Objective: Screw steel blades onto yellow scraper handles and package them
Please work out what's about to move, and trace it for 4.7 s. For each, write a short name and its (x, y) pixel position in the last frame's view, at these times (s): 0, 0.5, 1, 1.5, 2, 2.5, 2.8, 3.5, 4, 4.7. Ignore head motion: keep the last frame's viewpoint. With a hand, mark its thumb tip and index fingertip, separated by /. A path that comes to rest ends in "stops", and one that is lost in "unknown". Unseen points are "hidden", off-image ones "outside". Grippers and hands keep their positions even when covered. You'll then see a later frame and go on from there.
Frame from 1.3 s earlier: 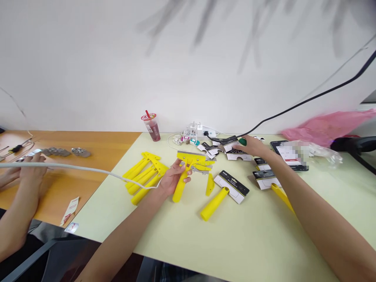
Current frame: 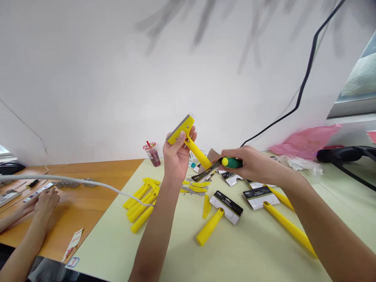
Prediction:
yellow scraper with blade: (192, 146) (182, 149) hidden hidden (167, 191) (154, 181) hidden (139, 217) (166, 211) (241, 238)
black and white packaging card: (209, 166) (204, 161) (200, 151) (193, 157) (189, 160) (187, 165) (183, 170) (176, 171) (185, 176) (236, 209)
green and yellow screwdriver: (231, 162) (234, 154) (233, 155) (230, 158) (235, 152) (232, 159) (231, 170) (227, 239) (231, 231) (308, 251)
packaged yellow scraper: (216, 219) (216, 219) (216, 219) (216, 219) (216, 219) (216, 219) (216, 219) (211, 216) (224, 230) (269, 243)
left hand: (187, 130)/(183, 126) (179, 134)/(180, 136) (187, 140)/(189, 142) (204, 158)/(203, 157) (208, 164)/(204, 151) (195, 154)/(200, 159) (193, 154)/(198, 160) (196, 158)/(197, 152) (205, 166)/(207, 161) (242, 200)/(241, 194)
right hand: (219, 167)/(216, 168) (217, 158)/(211, 154) (215, 159)/(213, 157) (210, 162)/(216, 162) (210, 155)/(222, 155) (214, 159)/(218, 157) (217, 162)/(216, 166) (231, 236)/(218, 228) (234, 229)/(224, 226) (280, 237)/(280, 231)

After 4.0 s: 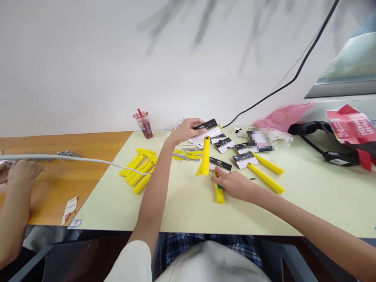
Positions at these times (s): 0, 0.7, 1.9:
yellow scraper with blade: (206, 150) (241, 183) (242, 187)
black and white packaging card: (206, 130) (237, 165) (235, 169)
green and yellow screwdriver: (222, 185) (280, 188) (290, 248)
packaged yellow scraper: (219, 183) (262, 183) (262, 183)
left hand: (208, 132)/(208, 128) (232, 162)/(230, 158) (158, 174)/(161, 166)
right hand: (225, 183)/(216, 182) (262, 182)/(262, 178) (243, 271)/(264, 272)

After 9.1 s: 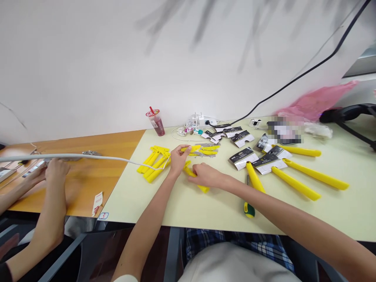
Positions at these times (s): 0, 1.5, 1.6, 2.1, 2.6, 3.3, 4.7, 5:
yellow scraper handle: (196, 179) (237, 179) (238, 180) (245, 170) (255, 168) (251, 170) (247, 174) (248, 178)
yellow clamp plate: (192, 150) (218, 156) (219, 158) (235, 148) (241, 144) (234, 149) (228, 156) (226, 159)
steel blade: hidden hidden hidden hidden hidden (207, 157) (221, 152) (223, 154)
left hand: (193, 146)/(191, 147) (214, 158)/(213, 155) (215, 159)/(214, 156) (202, 150)/(205, 152) (206, 157)/(208, 156) (208, 158)/(206, 156) (225, 151)/(220, 154) (229, 154)/(224, 156)
right hand: (190, 182)/(197, 177) (217, 162)/(221, 174) (218, 160)/(221, 173) (236, 150)/(232, 162) (242, 144)/(238, 152) (235, 152)/(233, 158) (229, 160)/(231, 168) (227, 164)/(227, 171)

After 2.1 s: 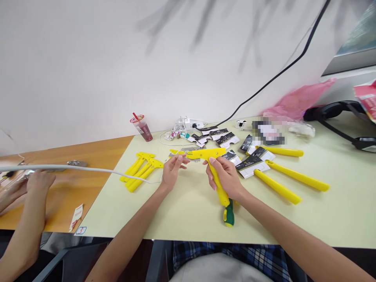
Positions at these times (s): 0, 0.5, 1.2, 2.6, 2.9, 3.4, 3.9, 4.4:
yellow scraper handle: (217, 177) (230, 172) (226, 174) (223, 179) stops
yellow clamp plate: (210, 154) (219, 148) (213, 153) (207, 161) (205, 165) (206, 164) (211, 158) (211, 159)
steel blade: hidden hidden (192, 162) (201, 157) (202, 159) (204, 159) (207, 155) (208, 154)
left hand: (181, 156)/(186, 157) (190, 162)/(192, 161) (193, 162)/(191, 161) (204, 157)/(201, 158) (207, 159)/(204, 161) (203, 155)/(205, 160) (198, 153)/(200, 158) (200, 156)/(199, 160)
right hand: (209, 156)/(208, 167) (219, 149)/(217, 157) (214, 156)/(213, 163) (206, 165)/(210, 174) (205, 170)/(207, 177) (205, 167)/(207, 175) (210, 161)/(216, 174) (210, 161)/(215, 175)

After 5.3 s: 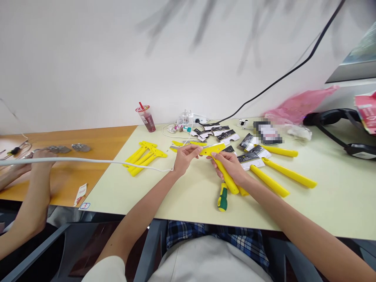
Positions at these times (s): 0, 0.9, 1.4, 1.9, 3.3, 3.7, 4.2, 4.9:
left hand: (203, 147)/(202, 149) (197, 158)/(197, 159) (196, 156)/(197, 158) (193, 154)/(195, 157) (203, 155)/(203, 158) (204, 156)/(204, 159) (203, 158)/(201, 158) (198, 154)/(202, 154)
right hand: (211, 152)/(213, 163) (213, 149)/(212, 157) (212, 150)/(212, 157) (212, 150)/(211, 158) (208, 157)/(208, 163) (207, 156)/(208, 163) (204, 159)/(208, 168) (207, 154)/(209, 163)

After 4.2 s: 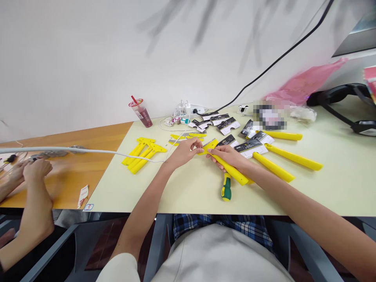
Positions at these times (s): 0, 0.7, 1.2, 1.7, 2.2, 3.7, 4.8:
yellow scraper handle: (225, 164) (226, 162) (226, 161) (222, 171) (223, 172) (224, 164) (232, 155)
yellow clamp plate: (210, 146) (210, 143) (213, 141) (202, 157) (203, 161) (212, 143) (228, 129)
steel blade: (208, 143) (209, 139) (211, 138) hidden hidden (212, 138) (227, 124)
left hand: (203, 149)/(201, 150) (198, 146)/(202, 146) (199, 151)/(206, 146) (208, 150)/(205, 151) (211, 153)/(207, 152) (205, 150)/(208, 141) (222, 150)/(231, 129)
right hand: (204, 151)/(210, 159) (208, 146)/(210, 154) (209, 143)/(211, 151) (201, 162)/(207, 169) (199, 165)/(212, 173) (207, 146)/(211, 156) (225, 133)/(225, 144)

